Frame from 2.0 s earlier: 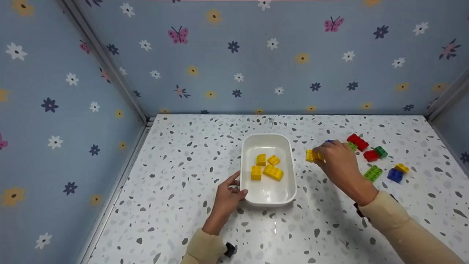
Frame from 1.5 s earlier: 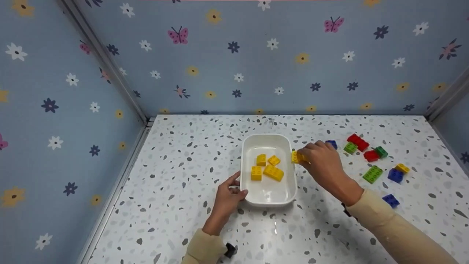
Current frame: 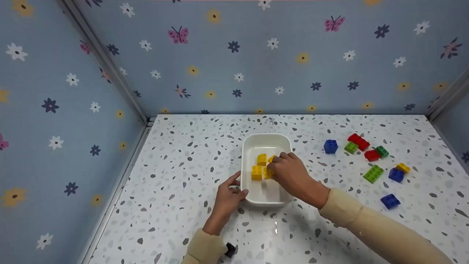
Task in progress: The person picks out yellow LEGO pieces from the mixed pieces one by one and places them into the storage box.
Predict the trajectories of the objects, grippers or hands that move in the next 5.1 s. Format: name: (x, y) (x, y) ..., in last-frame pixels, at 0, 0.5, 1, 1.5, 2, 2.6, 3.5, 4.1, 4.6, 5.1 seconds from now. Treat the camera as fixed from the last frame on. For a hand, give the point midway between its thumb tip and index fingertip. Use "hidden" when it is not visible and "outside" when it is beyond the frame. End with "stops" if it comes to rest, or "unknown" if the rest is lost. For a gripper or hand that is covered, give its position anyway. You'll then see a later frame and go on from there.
long yellow LEGO brick: (267, 173) (262, 178) (258, 182) (256, 187) (257, 191) stops
right hand: (264, 170) (257, 174) (255, 176) (252, 179) (253, 183) (255, 182) (289, 164) (324, 157) (346, 156) (358, 160)

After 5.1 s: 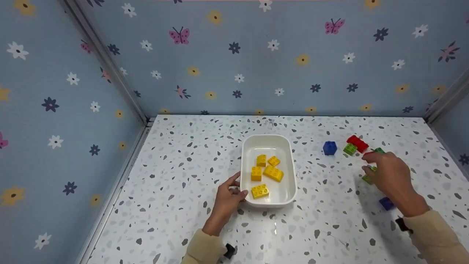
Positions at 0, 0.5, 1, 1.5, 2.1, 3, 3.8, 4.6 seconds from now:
small yellow LEGO brick: (402, 169) (402, 169) (402, 169) (402, 169) (401, 170) (401, 171) (394, 162) (360, 162)
right hand: (357, 161) (374, 161) (396, 164) (401, 169) (399, 169) (399, 169) (392, 160) (355, 159)

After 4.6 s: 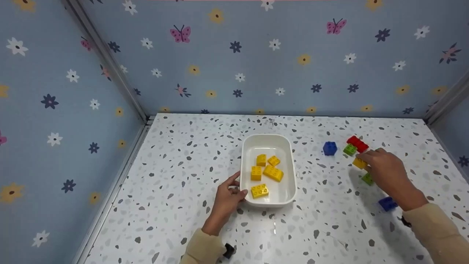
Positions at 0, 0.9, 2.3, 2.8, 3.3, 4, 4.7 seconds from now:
small yellow LEGO brick: (361, 163) (334, 162) (301, 161) (285, 169) (277, 179) (273, 187) (269, 191)
right hand: (355, 160) (328, 159) (297, 157) (279, 166) (271, 174) (270, 180) (267, 183)

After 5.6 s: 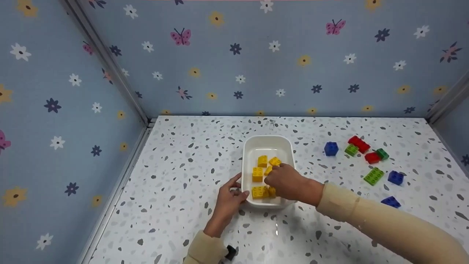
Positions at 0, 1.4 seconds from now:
right hand: (266, 184) (298, 164)

